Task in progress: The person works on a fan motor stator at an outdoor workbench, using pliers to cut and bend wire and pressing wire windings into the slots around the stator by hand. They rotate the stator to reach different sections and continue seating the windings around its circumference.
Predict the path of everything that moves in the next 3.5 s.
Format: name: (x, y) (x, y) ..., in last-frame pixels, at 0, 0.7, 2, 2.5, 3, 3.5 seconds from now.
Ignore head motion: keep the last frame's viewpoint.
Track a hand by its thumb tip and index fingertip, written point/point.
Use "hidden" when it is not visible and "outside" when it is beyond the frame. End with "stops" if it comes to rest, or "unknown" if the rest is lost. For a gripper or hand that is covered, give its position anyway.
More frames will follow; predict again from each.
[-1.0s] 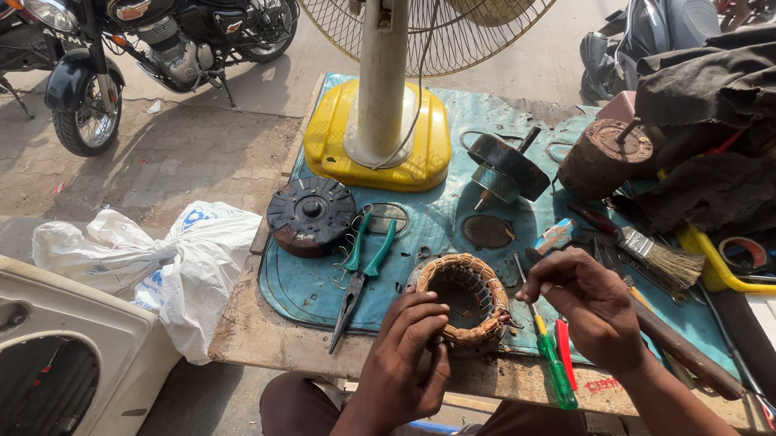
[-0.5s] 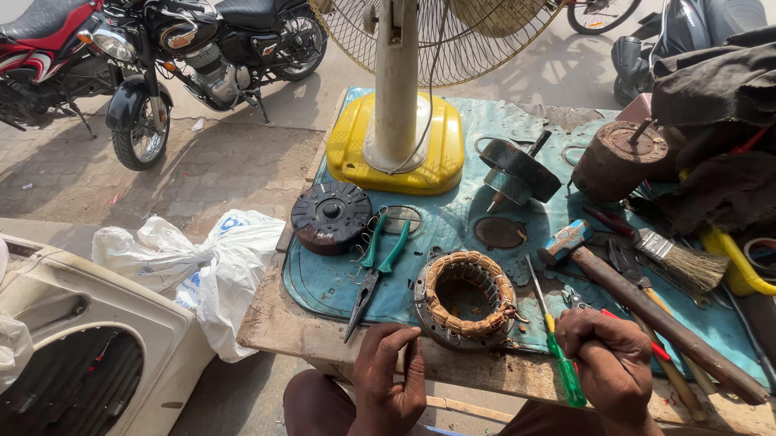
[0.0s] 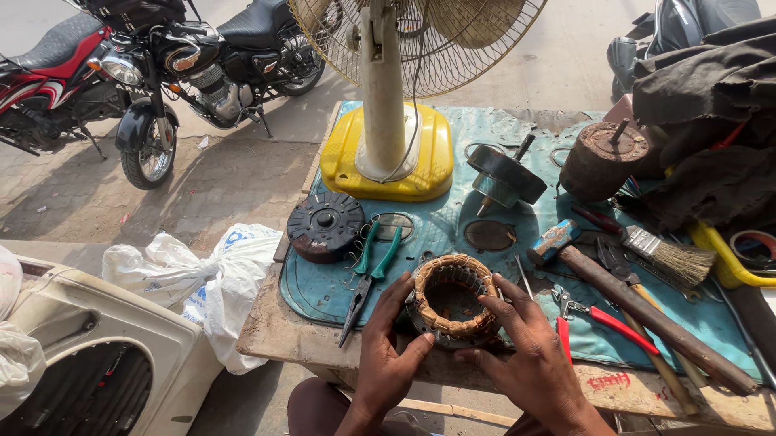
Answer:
fan motor stator with copper windings: (456, 299) (471, 314) (473, 312) (472, 310) (475, 312) (480, 308)
left hand: (426, 338)/(413, 277) (444, 362)/(435, 342) (465, 361)/(456, 355) (467, 364)/(463, 354) (473, 367)/(462, 350) (467, 351)/(462, 346)
right hand: (461, 357)/(482, 294) (503, 366)/(495, 309) (485, 366)/(480, 340) (484, 366)/(481, 340) (486, 369)/(487, 344) (493, 368)/(489, 342)

